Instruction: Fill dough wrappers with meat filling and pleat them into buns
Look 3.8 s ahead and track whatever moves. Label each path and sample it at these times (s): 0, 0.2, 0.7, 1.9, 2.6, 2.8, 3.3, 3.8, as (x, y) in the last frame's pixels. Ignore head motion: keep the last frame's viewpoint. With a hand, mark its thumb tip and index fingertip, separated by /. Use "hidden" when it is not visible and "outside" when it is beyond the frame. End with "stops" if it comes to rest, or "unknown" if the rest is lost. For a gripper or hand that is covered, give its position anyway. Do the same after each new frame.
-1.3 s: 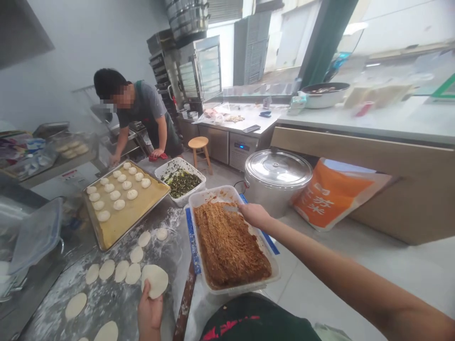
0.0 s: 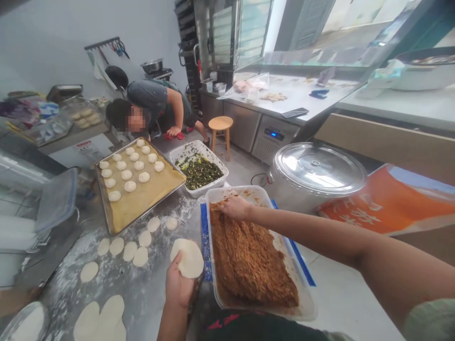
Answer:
round dough wrapper pleated into a bun: (188, 258) (187, 262) (189, 280) (198, 286) (228, 256) (224, 256) (219, 265) (212, 267)
flat metal filling spatula: (218, 207) (226, 208) (243, 249) (254, 262) (241, 264) (233, 268) (228, 278) (257, 258)
left hand: (183, 252)/(187, 242) (185, 255)/(190, 244) (186, 272)/(190, 259) (198, 278)/(200, 266) (215, 246)/(225, 240) (210, 245)/(220, 242) (205, 254)/(217, 251) (199, 254)/(210, 249)
right hand: (227, 211)/(226, 212) (232, 216)/(231, 216) (257, 250)/(251, 247) (259, 265)/(256, 262) (256, 278)/(239, 264) (263, 288)/(237, 264) (252, 290)/(233, 277) (281, 263)/(268, 262)

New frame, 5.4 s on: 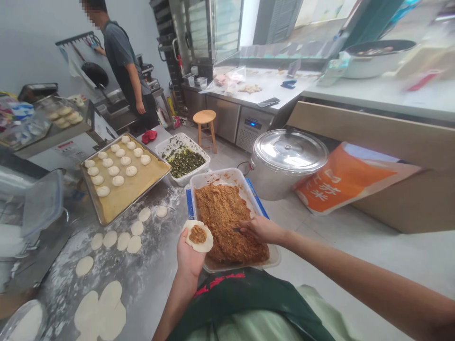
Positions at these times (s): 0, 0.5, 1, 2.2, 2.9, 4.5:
round dough wrapper pleated into a bun: (198, 236) (207, 235) (202, 224) (216, 231) (223, 242) (218, 240)
flat metal filling spatula: (239, 229) (232, 228) (211, 233) hidden (280, 272) (280, 272)
left hand: (190, 228)/(197, 224) (195, 226)/(203, 221) (189, 217)/(197, 212) (208, 219)/(219, 217) (224, 231)/(223, 224) (222, 233)/(226, 223)
right hand: (243, 229)/(247, 233) (236, 230)/(242, 241) (237, 240)/(218, 230) unknown

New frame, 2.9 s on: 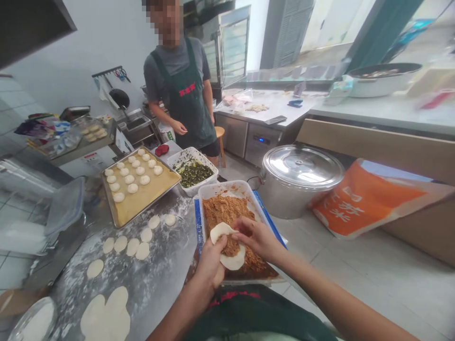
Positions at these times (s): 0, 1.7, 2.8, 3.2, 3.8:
round dough wrapper pleated into a bun: (228, 245) (224, 245) (223, 239) (221, 229) (223, 233)
left hand: (229, 234)/(228, 229) (227, 239)/(231, 230) (225, 243)/(230, 234) (224, 229)/(220, 217) (224, 227)/(226, 224)
right hand: (234, 234)/(234, 234) (227, 232)/(228, 234) (225, 230)/(222, 231) (226, 223)/(226, 222) (228, 228)/(231, 230)

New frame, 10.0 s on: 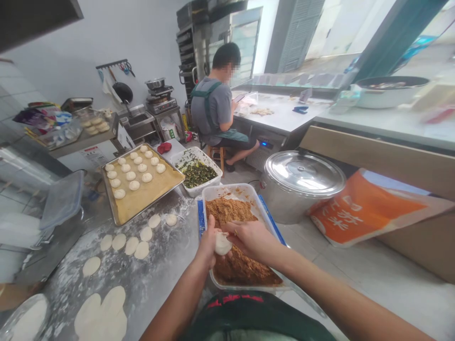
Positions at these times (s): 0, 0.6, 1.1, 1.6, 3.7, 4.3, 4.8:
round dough wrapper pleated into a bun: (222, 243) (222, 239) (223, 244) (223, 246) (219, 233) (218, 238) (186, 261)
right hand: (230, 235)/(230, 237) (230, 232)/(231, 237) (229, 234)/(230, 236) (230, 237)/(231, 241) (228, 231)/(228, 232) (228, 231)/(226, 231) (196, 257)/(196, 258)

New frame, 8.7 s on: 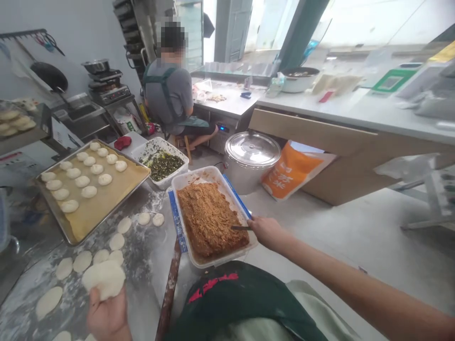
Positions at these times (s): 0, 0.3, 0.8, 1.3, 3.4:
flat metal filling spatula: (242, 228) (247, 228) (246, 234) (233, 241) hidden
round dough wrapper: (104, 279) (164, 254) (186, 255) (186, 255) (181, 234)
left hand: (98, 287)/(95, 274) (153, 256)/(155, 241) (179, 253)/(181, 244) (181, 253)/(182, 244) (171, 233)/(178, 226)
right hand: (257, 228)/(253, 231) (254, 225)/(256, 228) (256, 233)/(254, 236) (237, 241)/(240, 243) unknown

